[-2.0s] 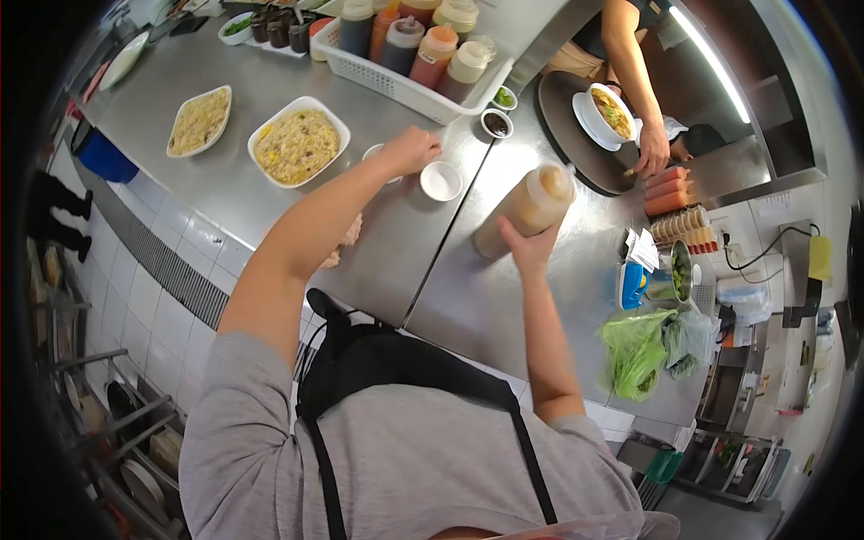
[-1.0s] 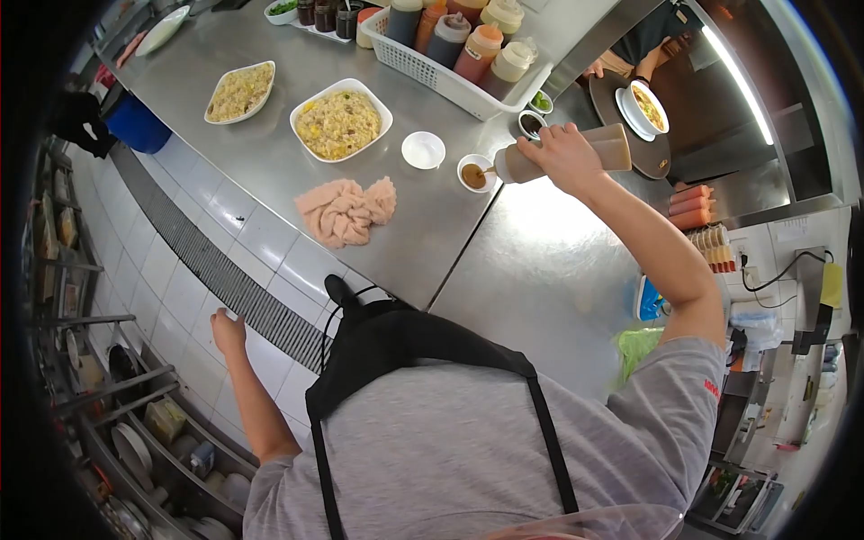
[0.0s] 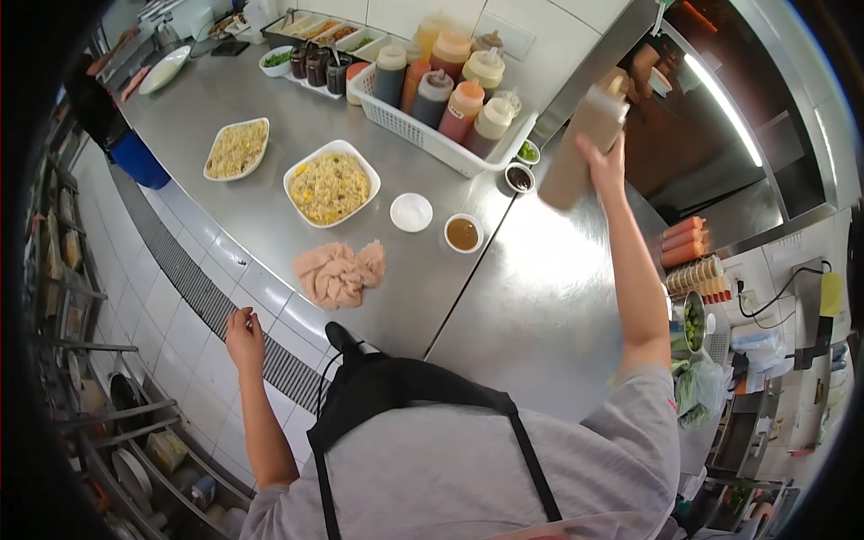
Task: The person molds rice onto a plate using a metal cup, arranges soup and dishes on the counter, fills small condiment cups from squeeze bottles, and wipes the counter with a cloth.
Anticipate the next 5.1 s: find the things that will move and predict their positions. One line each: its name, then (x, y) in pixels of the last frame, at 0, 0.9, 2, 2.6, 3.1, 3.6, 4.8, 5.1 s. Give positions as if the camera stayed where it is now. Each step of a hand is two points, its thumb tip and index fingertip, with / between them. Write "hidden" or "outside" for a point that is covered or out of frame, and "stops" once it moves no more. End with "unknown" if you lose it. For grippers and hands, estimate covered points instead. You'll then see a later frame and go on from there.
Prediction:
brown sauce squeeze bottle: (583, 146) (520, 76) stops
yellow-orange sauce squeeze bottle: (432, 36) (432, 36) outside (534, 269) (517, 273) (560, 246) (571, 265) (550, 264)
small white condiment cup: (410, 212) (410, 212) (410, 212) (410, 212) (410, 212) (410, 212) (413, 215) (428, 248)
left hand: (251, 314)/(249, 309) (381, 259)/(380, 245) (379, 90)/(408, 87) (459, 275)/(494, 292) (508, 343)/(511, 265) (553, 297)/(556, 236) (421, 241)/(403, 200) (433, 275)/(418, 225)
right hand: (575, 139)/(601, 124) (474, 12)/outside outside (554, 252)/(617, 200) (564, 264)/(544, 248) (609, 253)/(594, 231) (552, 262)/(616, 255) (526, 276)/(578, 237)

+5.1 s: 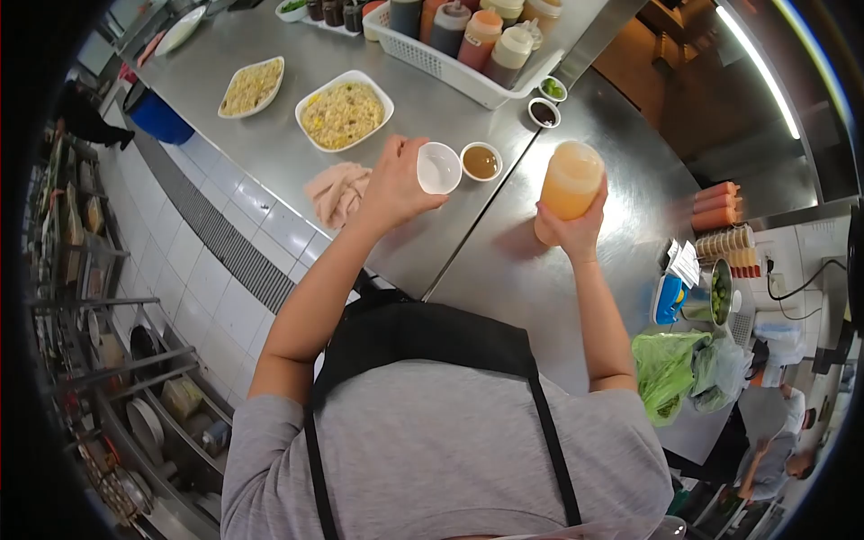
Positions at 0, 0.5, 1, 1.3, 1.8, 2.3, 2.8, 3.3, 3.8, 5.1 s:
yellow-orange sauce squeeze bottle: (568, 192) (526, 197) (529, 187) (530, 191) (525, 205) (527, 204) outside outside outside outside
small white condiment cup: (437, 169) (426, 195) (429, 196) stops
pale pink cloth: (337, 193) (337, 193) (337, 193) (337, 193) (337, 193) (337, 193) (293, 177) (245, 121) (271, 102) (274, 100)
left hand: (440, 196)/(426, 143) (427, 220)/(414, 169) (432, 220)/(416, 173) (432, 220)/(419, 174) (436, 219)/(421, 175) (438, 218)/(425, 172) (337, 199)/(330, 187) (286, 130)/(280, 123) (298, 117)/(295, 109) (296, 115)/(291, 108)
right hand: (542, 204)/(601, 166) (520, 212)/(478, 175) (521, 198)/(474, 171) (524, 198)/(477, 171) (520, 217)/(489, 175) (511, 226)/(531, 154) outside outside outside outside

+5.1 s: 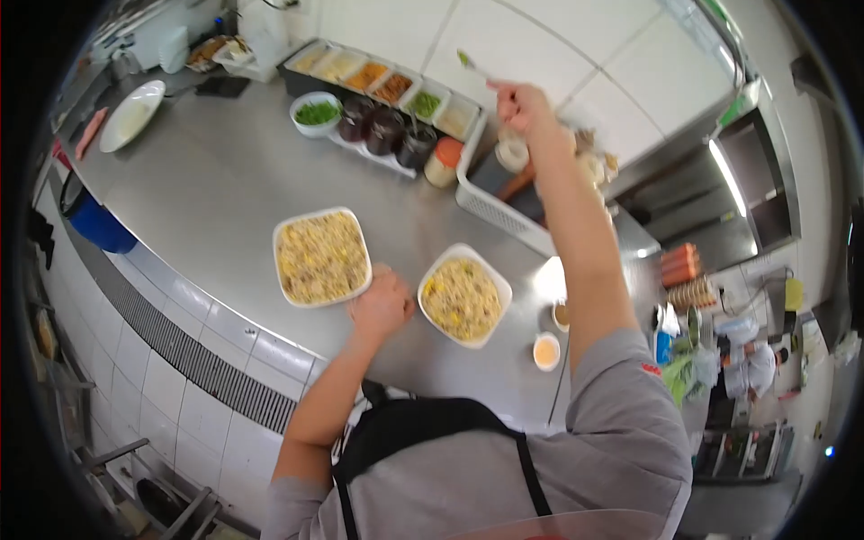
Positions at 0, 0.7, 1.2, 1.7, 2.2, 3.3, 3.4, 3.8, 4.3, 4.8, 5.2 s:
small white condiment cup: (560, 315) (560, 315) (560, 315) (560, 315) (560, 315) (609, 255) (605, 246) (599, 240) stops
small white condiment cup: (545, 352) (545, 352) (545, 352) (545, 352) (545, 352) (568, 331) (570, 326) (571, 318) (573, 309) (590, 266) (600, 266)
pale pink cloth: (377, 285) (384, 280) (381, 279) (376, 284) (399, 290) (382, 298) stops
metal spoon: (478, 70) (578, 356) (583, 302) (439, 109) hidden hidden hidden hidden hidden hidden hidden
left hand: (406, 301)/(402, 295) (414, 298)/(412, 287) (414, 297)/(412, 289) (409, 298)/(404, 285) (410, 297)/(414, 276) (581, 347)/(588, 308) (582, 342)/(590, 303) (583, 336)/(590, 295) (566, 372)/(557, 343) (523, 408)/(512, 390) (505, 406)/(496, 396)
right hand: (500, 85)/(488, 84) (587, 382)/(589, 370) (597, 331)/(590, 323) (452, 97)/(456, 101) (628, 270)/(638, 253) (608, 267)/(621, 242) (603, 257)/(615, 233) (608, 265)/(624, 245) (585, 326)/(602, 297) (597, 280)/(613, 262) (610, 278)/(625, 265)

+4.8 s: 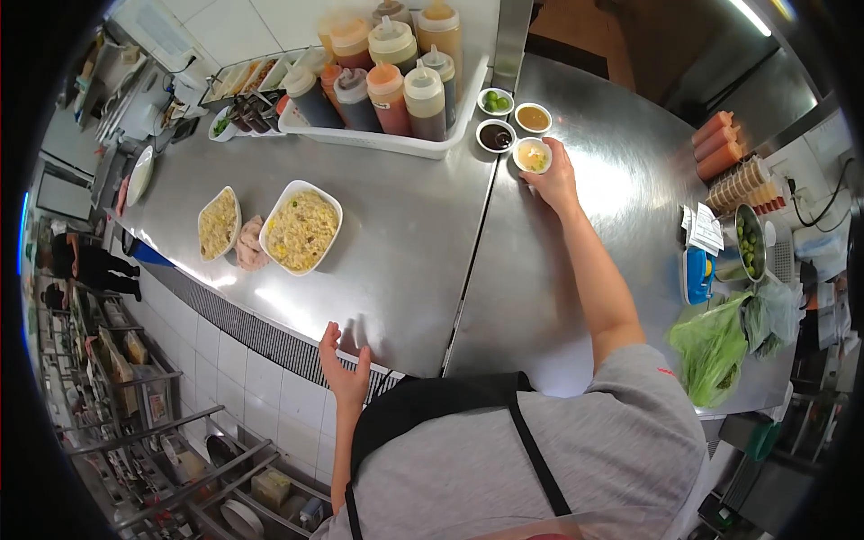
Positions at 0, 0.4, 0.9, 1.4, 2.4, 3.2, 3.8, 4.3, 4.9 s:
pale pink cloth: (251, 243) (251, 243) (251, 243) (251, 243) (193, 186) (173, 229) (207, 156) (195, 341) (180, 250)
square white bowl of fried rice: (301, 228) (301, 228) (301, 228) (342, 230) (380, 192) stops
square white bowl of fried rice: (219, 223) (219, 223) (219, 223) (220, 221) (281, 169) stops
left hand: (364, 351)/(332, 325) (341, 344)/(327, 331) (235, 307)/(235, 295) (203, 245)/(211, 237) (192, 192)/(189, 177) (170, 222)/(172, 221) (211, 160)/(210, 150) (191, 332)/(193, 334) (166, 305)/(154, 284)
right hand: (525, 173)/(546, 140) (517, 163)/(540, 137) (341, 210)/(340, 206) (379, 247)/(374, 241) (321, 307)/(320, 296) (325, 305)/(322, 294) (326, 304)/(323, 294) (329, 312)/(324, 307) (169, 264)/(176, 239)

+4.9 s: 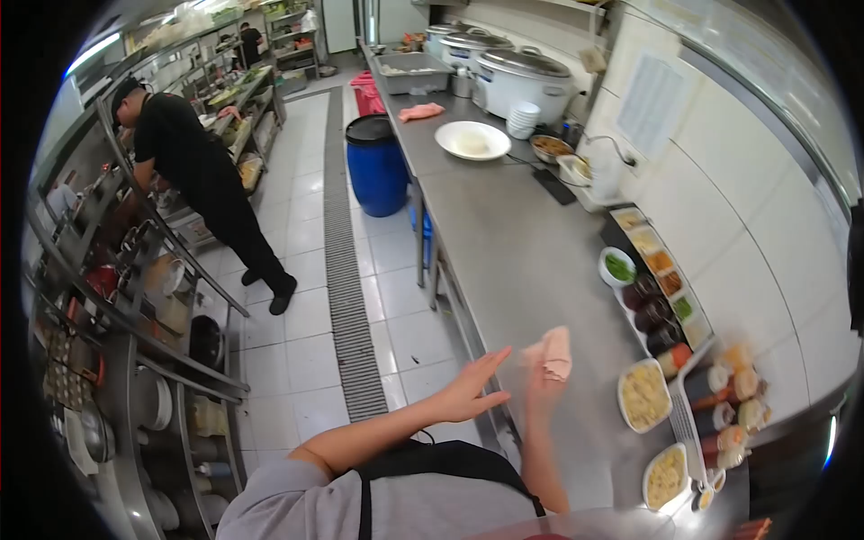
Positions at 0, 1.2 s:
pale pink cloth: (551, 355) (500, 180)
left hand: (506, 395)/(507, 351) (429, 109)/(435, 105)
right hand: (538, 357)/(558, 341) (479, 183)/(488, 175)

